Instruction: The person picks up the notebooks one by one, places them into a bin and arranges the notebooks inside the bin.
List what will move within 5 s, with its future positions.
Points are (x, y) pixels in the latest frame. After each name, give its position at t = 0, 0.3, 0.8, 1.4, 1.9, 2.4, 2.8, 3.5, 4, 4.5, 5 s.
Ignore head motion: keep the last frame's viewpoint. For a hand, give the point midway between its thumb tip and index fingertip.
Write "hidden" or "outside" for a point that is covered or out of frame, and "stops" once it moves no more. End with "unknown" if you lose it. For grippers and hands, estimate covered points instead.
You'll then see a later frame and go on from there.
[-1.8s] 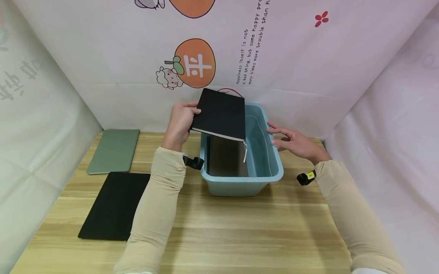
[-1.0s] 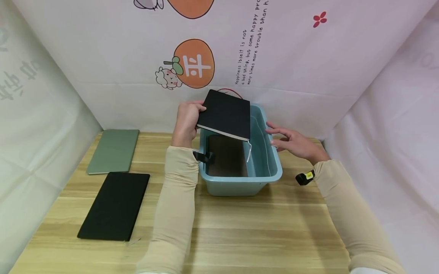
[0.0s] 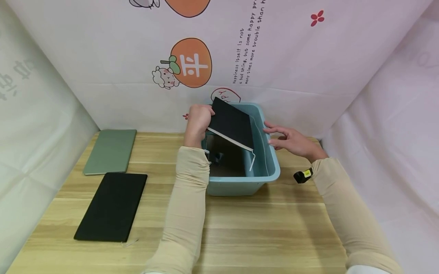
black notebook: (231, 124) (233, 125) (233, 130) (235, 138) (232, 144) (228, 147) (229, 148) (229, 149) (227, 155) stops
left hand: (216, 111) (218, 113) (219, 120) (223, 121) (223, 124) (222, 128) (221, 130) (224, 134) (226, 130) (237, 129) (236, 95)

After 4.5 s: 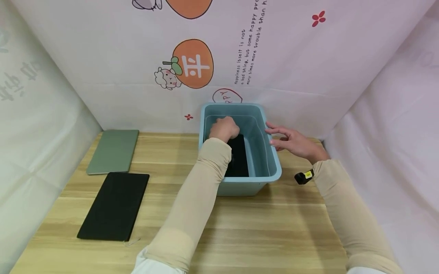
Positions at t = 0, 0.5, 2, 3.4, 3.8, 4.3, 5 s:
left hand: (238, 129) (237, 95) (198, 93) (141, 119) (132, 128) (123, 141) (116, 157)

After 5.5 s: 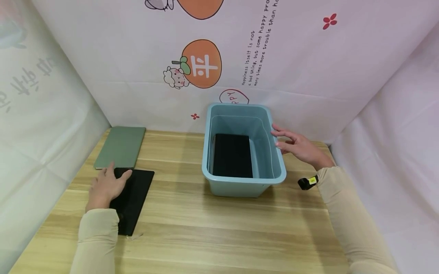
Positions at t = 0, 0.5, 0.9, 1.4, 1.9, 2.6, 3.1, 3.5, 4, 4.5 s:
black notebook: (127, 201) (127, 201) (127, 201) (127, 201) (118, 204) (118, 204) (115, 203) (116, 202) (119, 199) (120, 197)
left hand: (124, 166) (124, 173) (122, 181) (118, 187) (119, 189) (119, 188) (118, 186) (118, 184) (120, 183) (118, 181)

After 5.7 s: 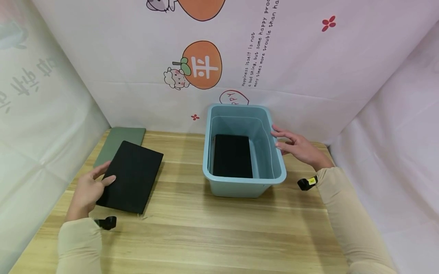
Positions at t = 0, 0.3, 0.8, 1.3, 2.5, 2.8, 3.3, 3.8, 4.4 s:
black notebook: (130, 177) (131, 169) (131, 159) (132, 153) (143, 136) (148, 132) (157, 124) (169, 119) (182, 118)
left hand: (117, 167) (117, 161) (116, 153) (118, 148) (127, 129) (131, 125) (140, 117) (150, 112) (164, 110)

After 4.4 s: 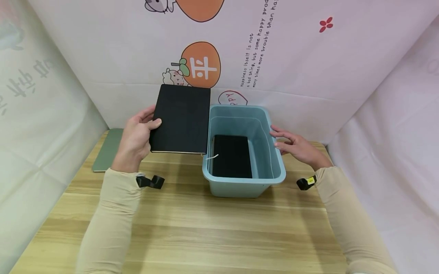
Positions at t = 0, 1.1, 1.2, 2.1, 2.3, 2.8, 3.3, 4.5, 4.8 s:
black notebook: (181, 119) (202, 115) (203, 114) (216, 115) (219, 115) (228, 114) (230, 117) (237, 130) (237, 132)
left hand: (163, 111) (185, 106) (185, 106) (201, 104) (204, 104) (213, 101) (216, 104) (226, 113) (226, 114)

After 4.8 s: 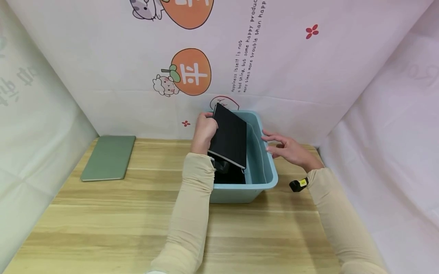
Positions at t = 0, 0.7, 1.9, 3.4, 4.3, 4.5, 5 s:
black notebook: (228, 136) (228, 146) (230, 154) (225, 162) stops
left hand: (217, 119) (218, 122) (224, 131) (221, 130) (228, 116) (228, 110) (225, 105)

